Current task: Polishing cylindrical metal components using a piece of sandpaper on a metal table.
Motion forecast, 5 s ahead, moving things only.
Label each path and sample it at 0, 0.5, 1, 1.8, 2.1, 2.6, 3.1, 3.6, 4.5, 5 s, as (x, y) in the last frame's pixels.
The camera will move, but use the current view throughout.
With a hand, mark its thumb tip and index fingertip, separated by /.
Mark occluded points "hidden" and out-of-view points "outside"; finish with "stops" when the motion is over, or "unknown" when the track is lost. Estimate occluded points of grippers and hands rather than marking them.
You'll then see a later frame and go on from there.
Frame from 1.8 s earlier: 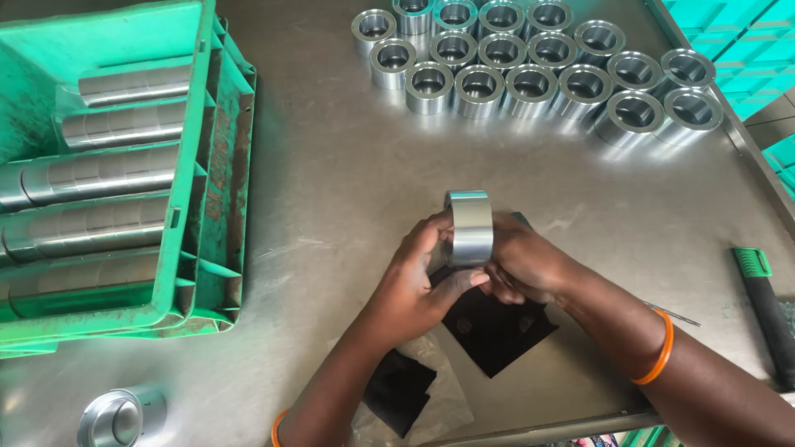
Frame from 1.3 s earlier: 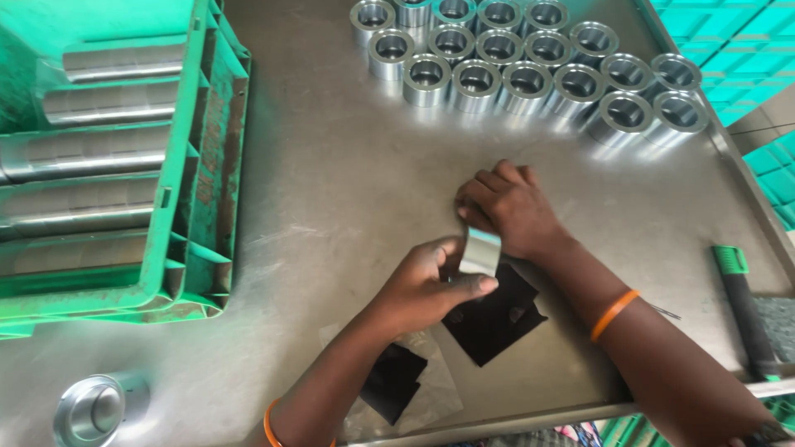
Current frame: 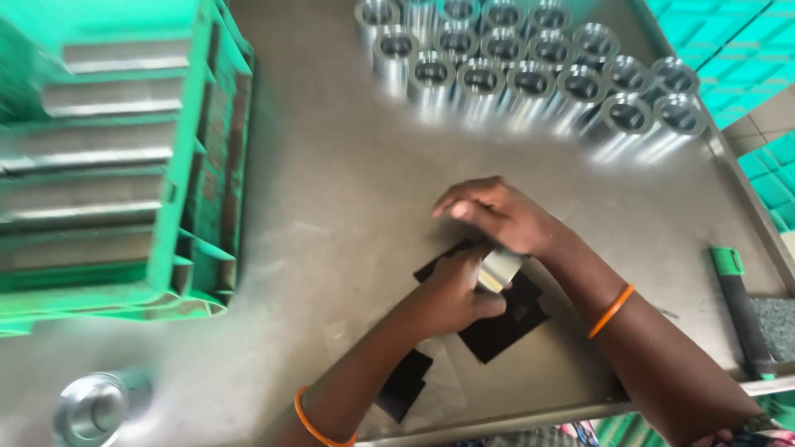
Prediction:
shiny metal ring: (498, 269) (497, 267) (490, 217) (501, 212) (500, 214) (434, 210) (432, 246) (379, 219) (303, 206) (303, 206)
shiny metal ring: (624, 122) (624, 122) (624, 122) (624, 122) (624, 122) (624, 122) (624, 122) (654, 120) (504, 218) (494, 220)
left hand: (501, 305)/(505, 275) (498, 302)/(503, 259) (500, 268)/(497, 234) (506, 258)/(502, 232) (501, 253)/(502, 223) (374, 171)/(423, 155) (422, 202)/(424, 163) (402, 232)/(371, 144) (500, 267)/(488, 237) (494, 266)/(483, 231)
right hand: (451, 211)/(437, 213) (463, 208)/(460, 192) (487, 232)/(463, 217) (482, 213)/(479, 164) (491, 211)/(481, 165) (448, 251)/(446, 200) (441, 343)/(402, 282) (604, 148)/(641, 102) (477, 230)/(459, 211) (469, 217)/(467, 178)

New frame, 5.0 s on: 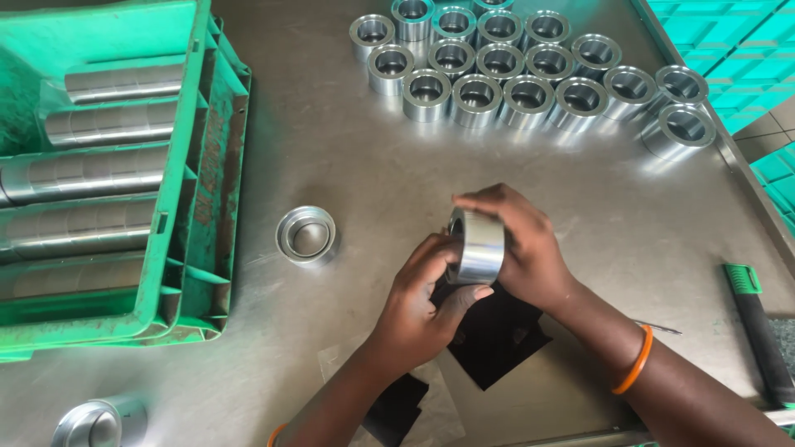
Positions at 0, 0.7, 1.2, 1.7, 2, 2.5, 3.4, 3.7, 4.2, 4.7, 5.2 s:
shiny metal ring: (477, 246) (470, 244) (447, 267) (499, 317) (489, 319) (491, 323) (493, 329) (498, 321) (493, 281) (478, 250) (479, 250)
left hand: (485, 290)/(473, 256) (487, 289)/(473, 236) (486, 310)/(492, 282) (501, 353)/(507, 313) (505, 360)/(504, 306) (504, 344)/(508, 315) (504, 343)/(505, 300) (501, 344)/(509, 296) (500, 310)/(495, 280) (481, 292)/(478, 261) (489, 295)/(482, 266)
right hand: (463, 241)/(459, 204) (469, 257)/(448, 225) (433, 305)/(446, 241) (464, 200)/(474, 205) (466, 215)/(469, 204) (404, 336)/(402, 291) (416, 320)/(409, 285) (423, 293)/(411, 266) (481, 223)/(480, 202) (486, 238)/(464, 207) (468, 252)/(451, 214)

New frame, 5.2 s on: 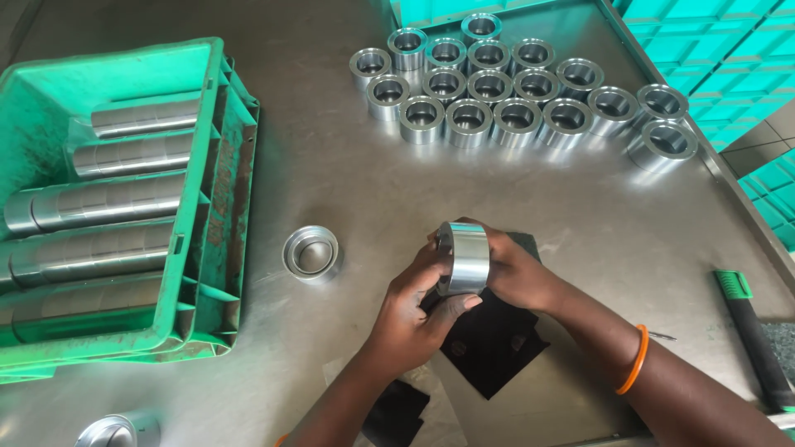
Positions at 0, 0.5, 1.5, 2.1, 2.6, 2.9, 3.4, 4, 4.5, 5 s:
shiny metal ring: (463, 257) (447, 253) (388, 274) (349, 245) (342, 241) stops
shiny metal ring: (665, 144) (665, 144) (665, 144) (540, 180) (464, 252) (462, 255) (465, 255) (455, 252) (415, 266) (416, 273)
left hand: (478, 300)/(470, 274) (451, 276)/(454, 263) (415, 264)/(380, 206) (400, 261)/(396, 223) (472, 290)/(459, 265) (475, 296)/(465, 276) (476, 294)/(469, 266) (464, 283)/(465, 260) (352, 240)/(422, 232) (410, 251)/(401, 202)
right hand: (459, 262)/(441, 227) (462, 249)/(439, 218) (459, 257)/(447, 247) (551, 194)/(542, 151) (452, 258)/(439, 227) (452, 262)/(435, 229) (457, 257)/(444, 221) (463, 250)/(445, 218) (447, 322)/(433, 286) (461, 329)/(431, 284)

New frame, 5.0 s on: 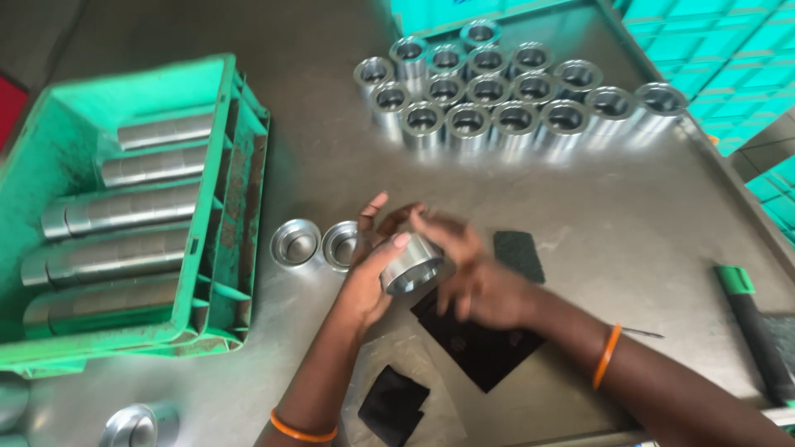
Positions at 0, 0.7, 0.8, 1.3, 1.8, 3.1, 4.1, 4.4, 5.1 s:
shiny metal ring: (411, 262) (319, 264) stops
shiny metal ring: (563, 123) (497, 205) (473, 238) (455, 261) (456, 258) (445, 264) (383, 235) (399, 250) (401, 253)
small folded black sandpaper: (393, 405) (393, 405) (393, 405) (393, 405) (393, 405) (393, 405) (393, 405) (395, 395) (474, 293)
left hand: (400, 236)/(393, 194) (410, 241)/(394, 208) (429, 243)/(419, 227) (464, 298)/(461, 274) (467, 298)/(455, 272) (464, 307)/(452, 278) (418, 268)/(392, 234) (429, 282)/(410, 248) (431, 283)/(414, 251)
right hand: (449, 305)/(422, 267) (499, 205)/(489, 179) (491, 242)/(470, 200) (458, 259)/(434, 234) (450, 263)/(439, 223) (451, 272)/(424, 246) (399, 393)/(384, 351) (405, 411)/(410, 384) (465, 312)/(455, 294)

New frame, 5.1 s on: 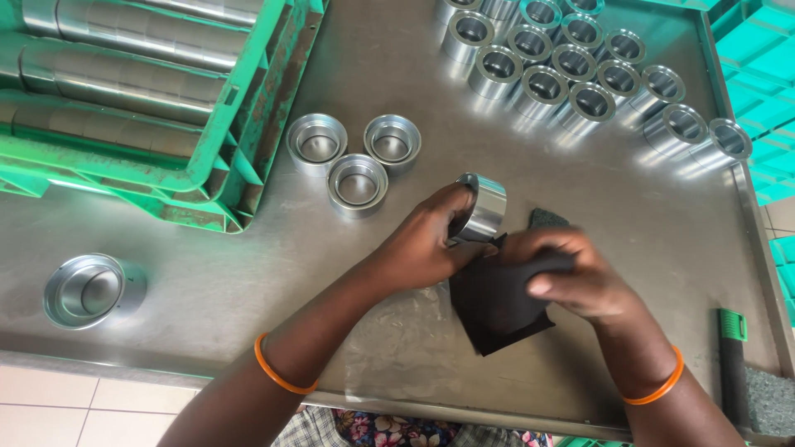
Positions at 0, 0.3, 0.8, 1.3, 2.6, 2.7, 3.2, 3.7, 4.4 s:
shiny metal ring: (481, 209) (484, 210) (478, 219) (463, 178) (515, 248) (521, 249) (521, 239) (519, 243) (530, 236)
small folded black sandpaper: (528, 279) (538, 248) (509, 220) (499, 278) (406, 359) stops
left hand: (491, 253)/(484, 212) (482, 250)/(480, 217) (493, 261)/(480, 221) (439, 225)/(460, 169) (500, 294)/(518, 251) (500, 298)/(515, 258) (520, 283)/(522, 257) (519, 276)/(522, 255) (524, 280)/(524, 247)
right hand: (519, 296)/(508, 273) (564, 240)/(549, 241) (504, 226)/(520, 217) (486, 271)/(489, 263) (532, 217)/(505, 196) (541, 200)/(501, 206) (501, 241)/(519, 195) (511, 234)/(518, 195) (507, 239)/(516, 191)

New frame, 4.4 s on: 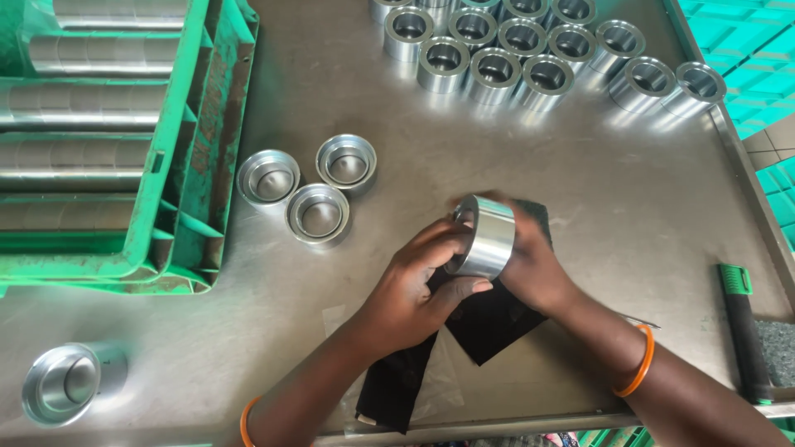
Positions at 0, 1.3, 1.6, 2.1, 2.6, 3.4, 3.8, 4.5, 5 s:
shiny metal ring: (484, 237) (409, 252) (400, 243) (361, 189) (368, 187) stops
shiny metal ring: (544, 81) (544, 81) (544, 81) (492, 178) (467, 227) (474, 230) (474, 236) (452, 224) (403, 228)
left hand: (484, 285)/(478, 250) (404, 228)/(387, 169) (426, 268)/(407, 171) (417, 233)/(413, 182) (475, 273)/(467, 247) (481, 278)/(476, 248) (483, 280)/(481, 252) (431, 231)/(452, 224) (345, 191)/(415, 185)
right hand: (468, 240)/(464, 192) (416, 349)/(396, 302) (527, 154)/(540, 111) (511, 177)/(511, 172) (473, 225)/(452, 189) (467, 241)/(449, 197) (471, 231)/(464, 183) (472, 222)/(455, 180) (426, 296)/(415, 258)

